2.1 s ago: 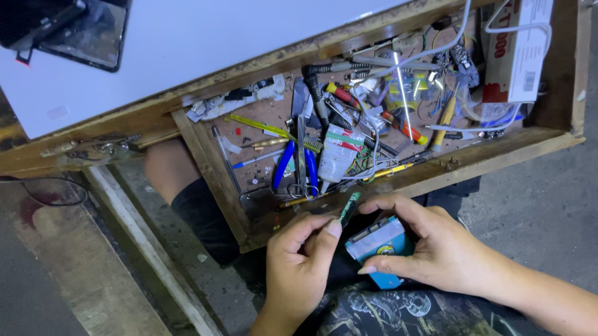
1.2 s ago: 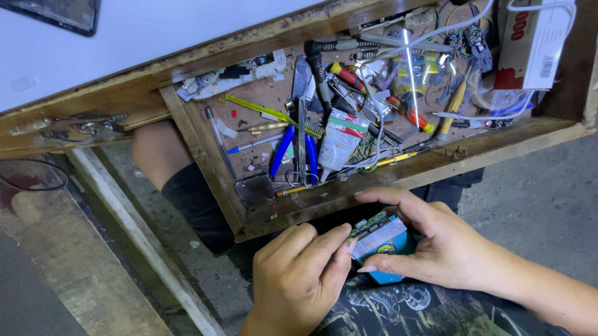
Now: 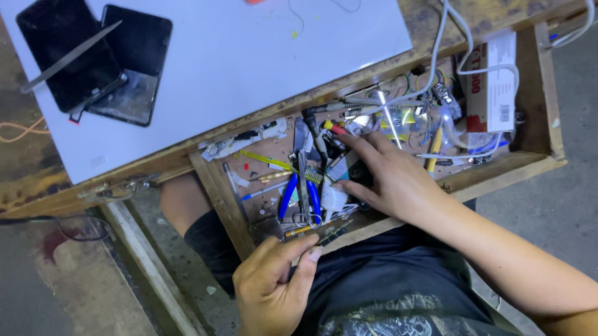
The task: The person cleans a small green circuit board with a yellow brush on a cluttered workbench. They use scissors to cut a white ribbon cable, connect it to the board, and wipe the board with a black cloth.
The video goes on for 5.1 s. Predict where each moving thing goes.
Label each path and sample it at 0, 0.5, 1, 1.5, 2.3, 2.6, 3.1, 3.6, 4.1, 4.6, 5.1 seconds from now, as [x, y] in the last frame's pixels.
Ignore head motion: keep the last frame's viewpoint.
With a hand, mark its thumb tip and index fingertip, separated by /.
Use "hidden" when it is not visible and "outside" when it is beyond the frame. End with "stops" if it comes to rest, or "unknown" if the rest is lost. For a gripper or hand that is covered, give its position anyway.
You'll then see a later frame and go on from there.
small green circuit board: [334, 233] [394, 218] [394, 212] [394, 226] [401, 241] [432, 234] [454, 269] [426, 276] [406, 269] [429, 287] [416, 284]
teal and silver hard drive: [353, 170] [376, 172] stops
left hand: [315, 251]/[309, 236] [376, 240]/[379, 213] [279, 94]/[265, 71] [303, 295]/[295, 287] [343, 328]/[353, 314] [374, 297]/[377, 288] [395, 290]/[405, 277] [410, 288]/[410, 270] [404, 287]/[402, 263] [398, 283]/[402, 270] [414, 296]/[403, 277]
right hand: [342, 186]/[340, 129] [415, 184]/[353, 206] [429, 175]/[366, 200] [443, 225]/[369, 194] [453, 242]/[379, 200] [490, 236]/[409, 193] [500, 313]/[453, 238] [428, 305]/[421, 243] [403, 307]/[406, 241] [424, 322]/[422, 252] [411, 308]/[411, 260]

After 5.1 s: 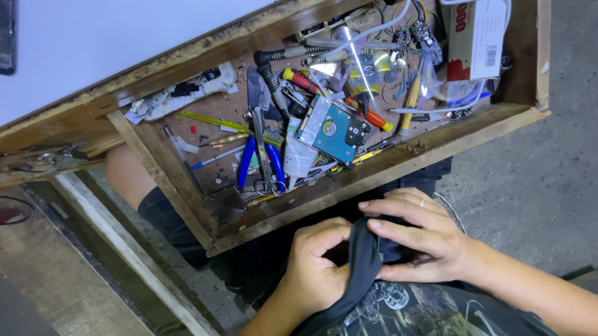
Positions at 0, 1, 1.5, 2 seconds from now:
small green circuit board: [378, 248] [371, 244] [369, 249] [388, 232]
left hand: [378, 261]/[366, 243] [353, 231]/[358, 228] [350, 235]/[358, 234] [355, 236]/[364, 240]
right hand: [376, 274]/[372, 222] [376, 276]/[361, 212] [378, 278]/[360, 223] [388, 272]/[379, 194]

